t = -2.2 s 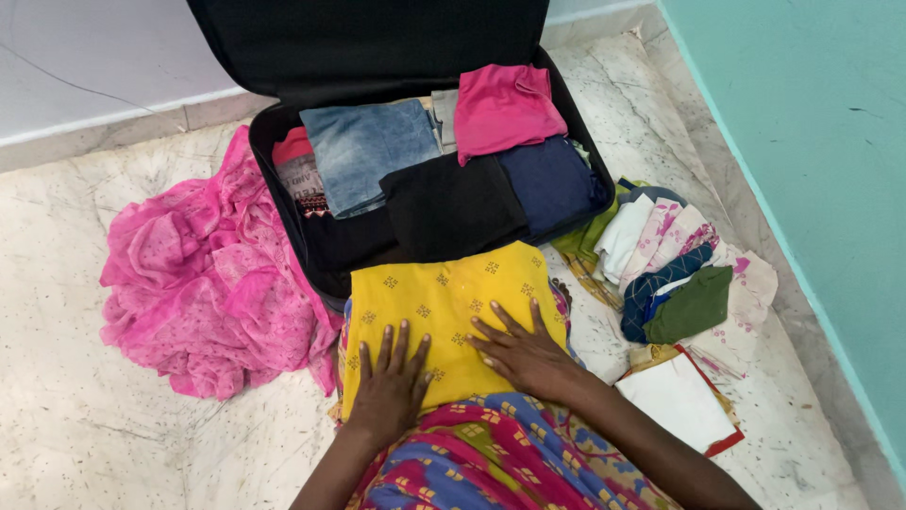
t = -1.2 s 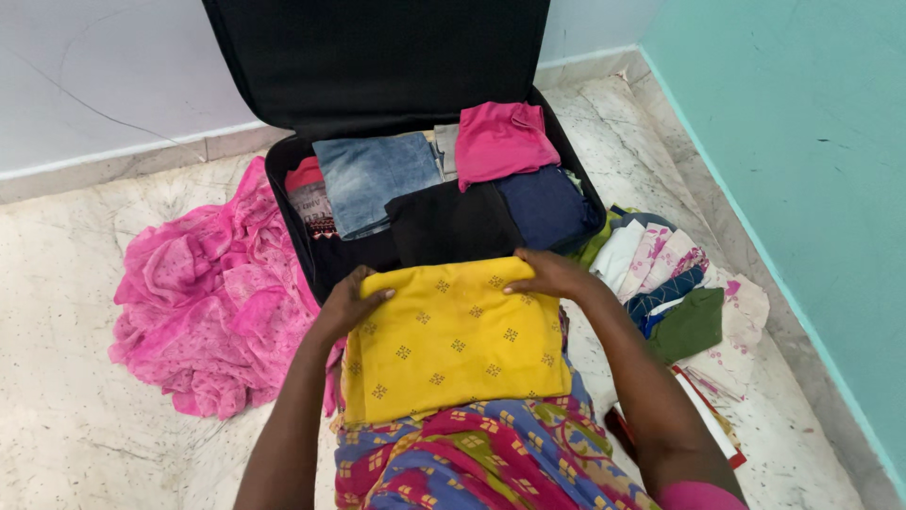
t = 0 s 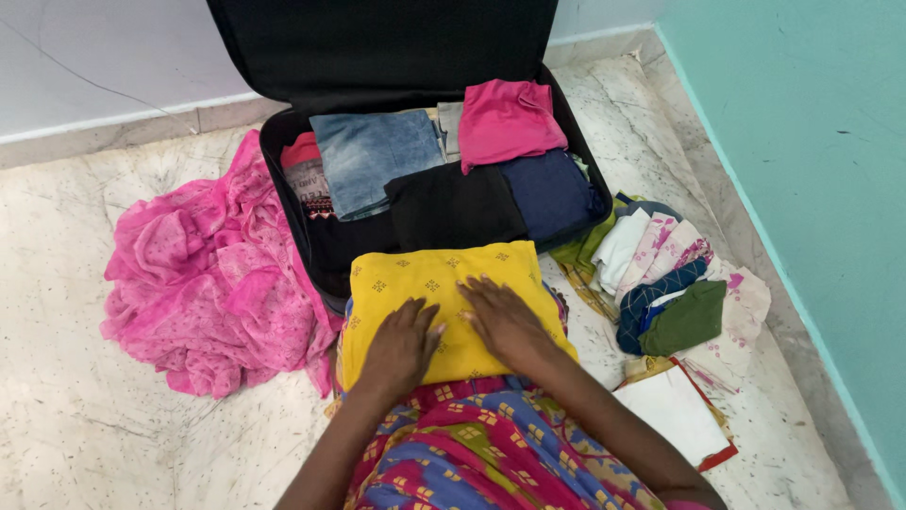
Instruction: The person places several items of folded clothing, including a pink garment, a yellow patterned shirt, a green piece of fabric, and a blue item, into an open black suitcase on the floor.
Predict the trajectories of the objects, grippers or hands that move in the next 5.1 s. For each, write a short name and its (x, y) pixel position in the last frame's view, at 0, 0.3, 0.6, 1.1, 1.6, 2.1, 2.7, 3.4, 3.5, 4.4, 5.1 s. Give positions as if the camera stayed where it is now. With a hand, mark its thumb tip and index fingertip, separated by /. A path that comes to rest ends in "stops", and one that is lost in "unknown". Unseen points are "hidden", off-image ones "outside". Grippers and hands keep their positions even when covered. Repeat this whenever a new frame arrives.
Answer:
left hand: (437, 329)/(429, 310) (430, 314)/(415, 281) (393, 287)/(371, 265) (451, 318)/(445, 285) (375, 284)/(359, 269) (449, 310)/(441, 278) (377, 288)/(349, 264) (413, 288)/(397, 263) (394, 286)/(378, 265) (413, 289)/(398, 264) (448, 316)/(436, 283)
right hand: (469, 318)/(465, 286) (472, 294)/(476, 265) (514, 260)/(516, 252) (465, 313)/(466, 282) (518, 264)/(528, 257) (467, 302)/(472, 273) (510, 272)/(527, 246) (492, 269)/(503, 251) (510, 262)/(520, 250) (482, 276)/(496, 253) (457, 310)/(468, 277)

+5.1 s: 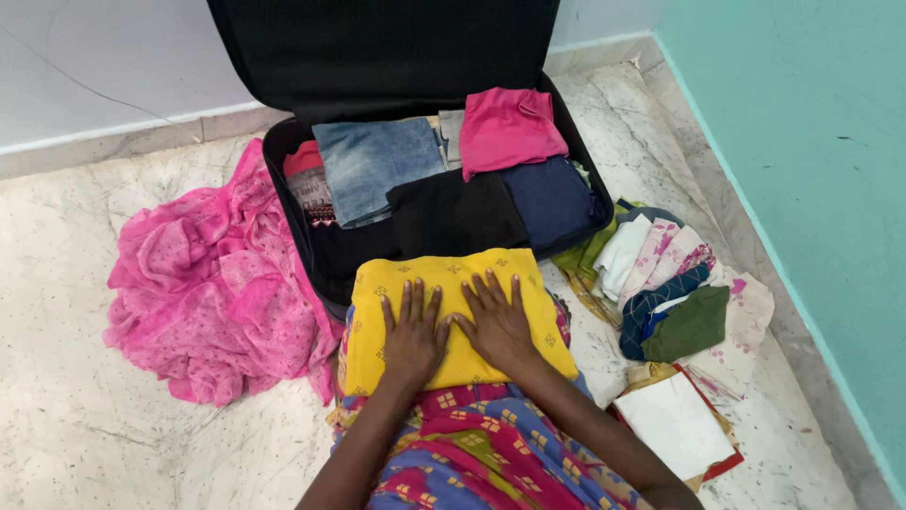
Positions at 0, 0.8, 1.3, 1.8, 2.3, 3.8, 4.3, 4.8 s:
left hand: (449, 320)/(437, 286) (358, 293)/(335, 273) (435, 304)/(423, 273) (360, 302)/(348, 290) (447, 319)/(436, 286) (398, 293)/(373, 270) (383, 298)/(352, 271) (422, 299)/(403, 270)
right hand: (458, 313)/(469, 280) (523, 272)/(538, 248) (468, 301)/(475, 271) (522, 271)/(533, 257) (464, 312)/(469, 281) (501, 270)/(510, 251) (484, 304)/(498, 267) (484, 280)/(490, 259)

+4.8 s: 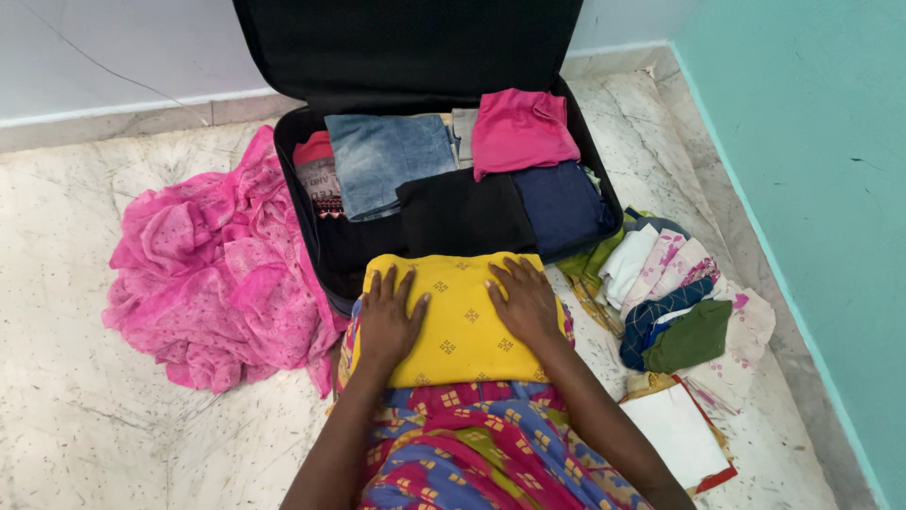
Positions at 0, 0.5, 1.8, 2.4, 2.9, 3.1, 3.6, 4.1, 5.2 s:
yellow patterned shirt: (457, 320) (456, 325) (459, 320) (458, 323) (463, 305) (468, 233) (460, 321) stops
left hand: (426, 300)/(409, 271) (369, 306)/(340, 285) (429, 310)/(411, 274) (404, 288)/(379, 272) (407, 272)/(406, 260) (383, 248)/(374, 223) (374, 324)/(383, 326) (456, 325)/(438, 289) (443, 302)/(425, 275)
right hand: (488, 285)/(494, 265) (527, 293)/(547, 270) (483, 309)/(493, 276) (514, 274)/(519, 259) (513, 266)/(511, 257) (553, 237)/(554, 216) (556, 323)/(539, 322) (480, 312)/(485, 282) (480, 288)/(481, 268)

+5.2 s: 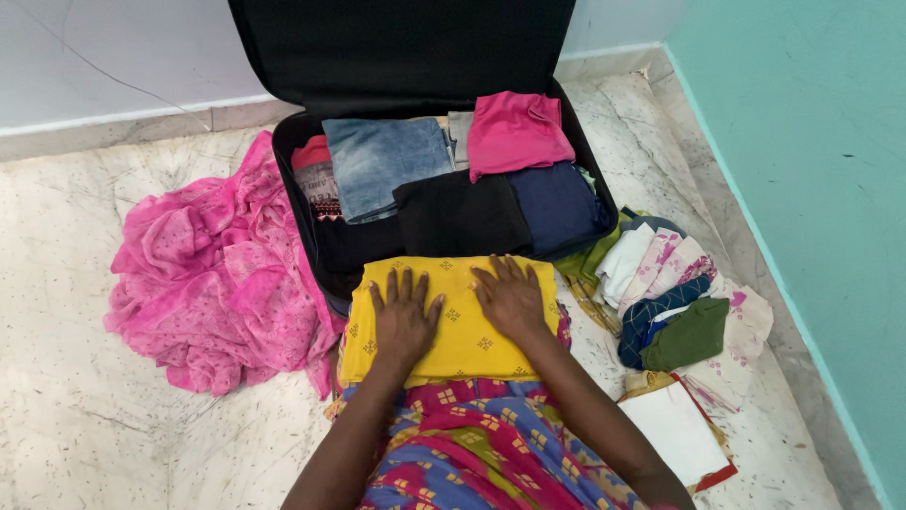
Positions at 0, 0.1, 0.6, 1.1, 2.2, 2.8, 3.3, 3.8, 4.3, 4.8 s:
yellow patterned shirt: (453, 319) (453, 320) (453, 319) (453, 321) (455, 320) (453, 321) (453, 323) (452, 318) (451, 328) (474, 326)
left hand: (440, 300)/(422, 274) (425, 291)/(405, 268) (400, 298)/(368, 269) (436, 305)/(421, 276) (428, 295)/(416, 271) (420, 316)/(394, 282) (437, 299)/(420, 272) (401, 296)/(354, 281) (394, 331)/(357, 308) (429, 334)/(398, 285)
right hand: (476, 286)/(477, 267) (491, 272)/(494, 257) (515, 289)/(530, 262) (477, 304)/(481, 277) (487, 287)/(491, 266) (486, 329)/(506, 290) (471, 285)/(495, 257) (497, 299)/(540, 270) (514, 336)/(547, 289) (513, 322)/(526, 266)

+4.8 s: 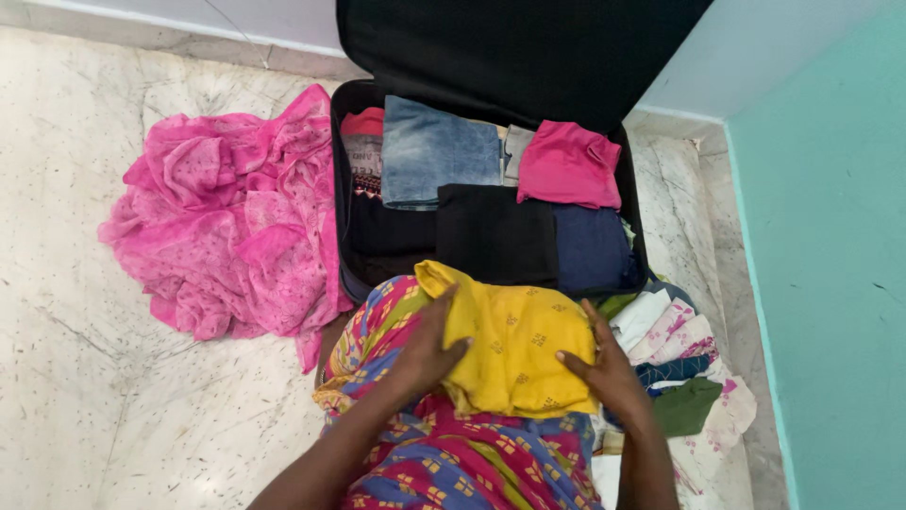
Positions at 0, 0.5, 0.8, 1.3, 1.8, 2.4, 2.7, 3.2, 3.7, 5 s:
yellow patterned shirt: (512, 344) (513, 296) (433, 240) (412, 237) (424, 224) (446, 224) stops
olive green folded fabric: (684, 407) (684, 407) (684, 407) (684, 407) (684, 407) (687, 378) (686, 378) (687, 394) (583, 279) (515, 326)
left hand: (472, 341)/(455, 282) (452, 290)/(453, 232) (381, 267)/(349, 213) (396, 262)/(376, 256) (401, 253)/(381, 240) (379, 254)/(364, 245) (357, 256)/(339, 242) (385, 254)/(371, 244) (469, 243)/(465, 230) (495, 327)/(495, 294)
right hand: (558, 354)/(583, 301) (557, 302)/(574, 245) (511, 262)/(532, 219) (553, 307)/(561, 284) (572, 382)/(581, 378) (642, 374)/(670, 387) (642, 368)/(675, 383) (685, 403)/(690, 400) (613, 370)/(601, 330) (506, 324)/(517, 295)

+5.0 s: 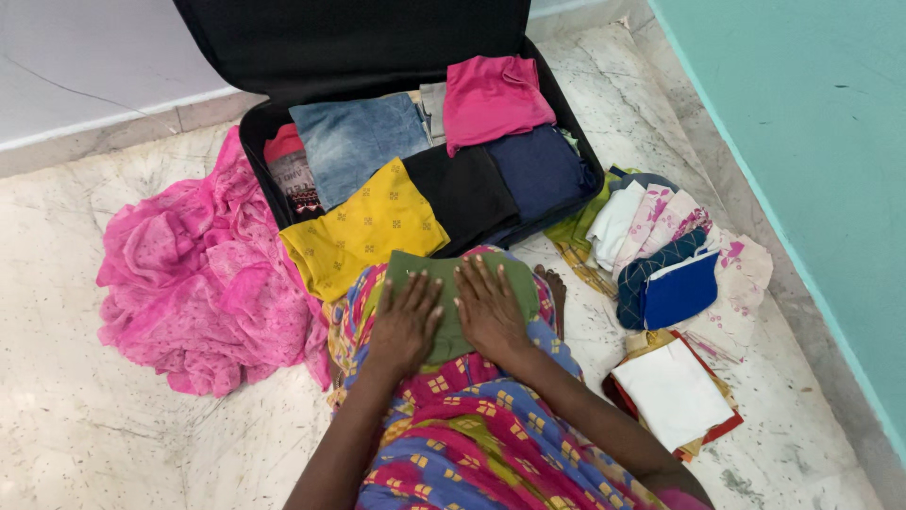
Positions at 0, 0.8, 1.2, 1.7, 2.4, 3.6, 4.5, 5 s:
olive green folded fabric: (457, 300) (454, 301) (459, 295) (459, 298) (430, 306) (439, 301) (412, 324) (393, 328)
left hand: (443, 309)/(436, 275) (370, 281)/(345, 270) (457, 299)/(450, 267) (406, 283)/(393, 266) (381, 282)/(364, 260) (392, 280)/(380, 259) (406, 293)/(388, 262) (386, 305)/(360, 302)
right hand: (457, 300)/(458, 267) (516, 265)/(528, 249) (460, 299)/(462, 266) (513, 257)/(522, 245) (475, 257)/(475, 234) (481, 262)/(499, 237) (460, 271)/(470, 239) (478, 271)/(484, 245)

